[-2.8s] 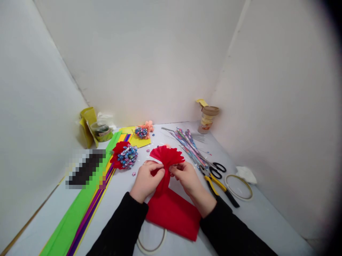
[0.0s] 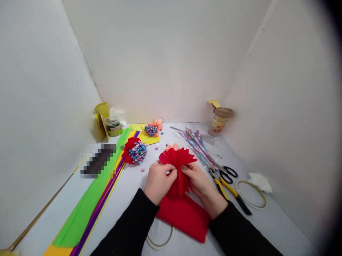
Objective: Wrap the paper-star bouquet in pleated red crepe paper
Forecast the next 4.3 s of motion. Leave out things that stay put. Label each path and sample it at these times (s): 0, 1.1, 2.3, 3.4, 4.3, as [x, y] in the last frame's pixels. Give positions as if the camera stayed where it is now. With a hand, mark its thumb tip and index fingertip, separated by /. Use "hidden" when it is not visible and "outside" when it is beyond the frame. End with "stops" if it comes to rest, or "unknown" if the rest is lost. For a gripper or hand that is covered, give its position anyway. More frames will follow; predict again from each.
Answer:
pleated red crepe paper: [178, 167] [175, 172] [179, 165] [176, 164] [184, 174]
left hand: [174, 169]/[178, 174] [162, 163]/[165, 162] [175, 169]/[178, 169] [172, 168]/[173, 172] [158, 155]/[159, 153]

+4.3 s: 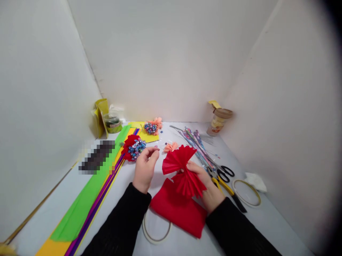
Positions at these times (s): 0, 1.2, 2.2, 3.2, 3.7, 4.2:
pleated red crepe paper: [183, 171] [192, 159] [192, 159] [195, 156] [194, 157] [198, 153]
paper-star bouquet: [134, 148] [134, 148] [134, 148] [134, 148] [136, 149] [157, 135]
left hand: [159, 152]/[160, 150] [184, 167]/[178, 157] [174, 166]/[173, 154] [105, 141]/[104, 136] [131, 144]/[130, 140] [162, 148]/[163, 149]
right hand: [184, 166]/[179, 160] [192, 160]/[193, 157] [192, 160]/[192, 155] [195, 158]/[196, 153] [195, 158]/[196, 153] [199, 155]/[201, 153]

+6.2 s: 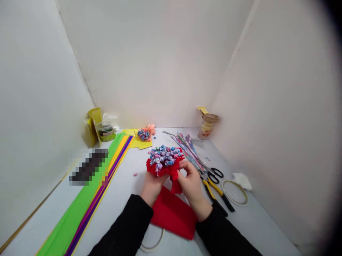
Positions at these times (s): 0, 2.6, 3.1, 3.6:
pleated red crepe paper: [173, 174] [182, 164] [171, 176] [170, 175]
paper-star bouquet: [165, 158] [169, 180] [165, 156] [164, 157]
right hand: [175, 169]/[178, 170] [175, 173]/[172, 169] [172, 171]/[173, 173] [171, 171]/[171, 174]

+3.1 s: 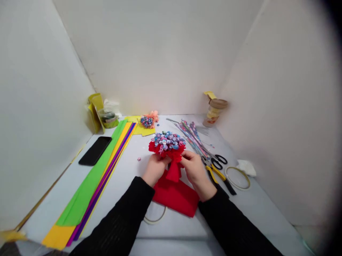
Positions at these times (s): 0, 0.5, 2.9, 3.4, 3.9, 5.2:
pleated red crepe paper: [174, 161] [173, 160] [169, 147] [168, 149] [172, 155] [173, 165]
paper-star bouquet: [168, 142] [167, 143] [176, 167] [176, 171] [181, 176] [181, 182]
right hand: [175, 157]/[176, 159] [174, 157]/[174, 160] [179, 156]/[179, 153] [179, 158]/[181, 155] [200, 148]/[195, 147] [199, 155]/[191, 147]

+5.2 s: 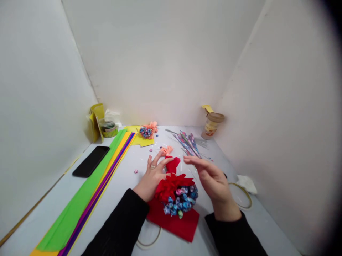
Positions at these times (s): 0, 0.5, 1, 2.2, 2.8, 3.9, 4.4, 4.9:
pleated red crepe paper: [171, 179] [169, 179] [155, 157] [126, 148] [107, 148] [105, 148] [136, 155] [165, 172]
paper-star bouquet: [180, 199] [178, 199] [141, 148] [110, 139] [83, 145] [81, 142] [128, 139] [165, 153]
folded red crepe paper sheet: [174, 220] [174, 220] [174, 220] [174, 220] [165, 216] [175, 193] stops
white double-sided tape roll: [148, 233] [148, 233] [148, 233] [148, 233] [148, 233] [146, 229] [143, 234] [167, 207]
left hand: [170, 179]/[176, 177] [170, 177]/[174, 165] [149, 159]/[150, 154] [123, 148]/[128, 146] [104, 150]/[111, 145] [103, 149]/[111, 145] [135, 155]/[134, 153] [164, 171]/[163, 172]
right hand: [198, 170]/[189, 162] [189, 169]/[181, 167] [182, 163]/[178, 161] [190, 158]/[188, 158] [169, 203]/[163, 191] [136, 201]/[139, 198] [152, 203]/[157, 198] [168, 177]/[167, 179]

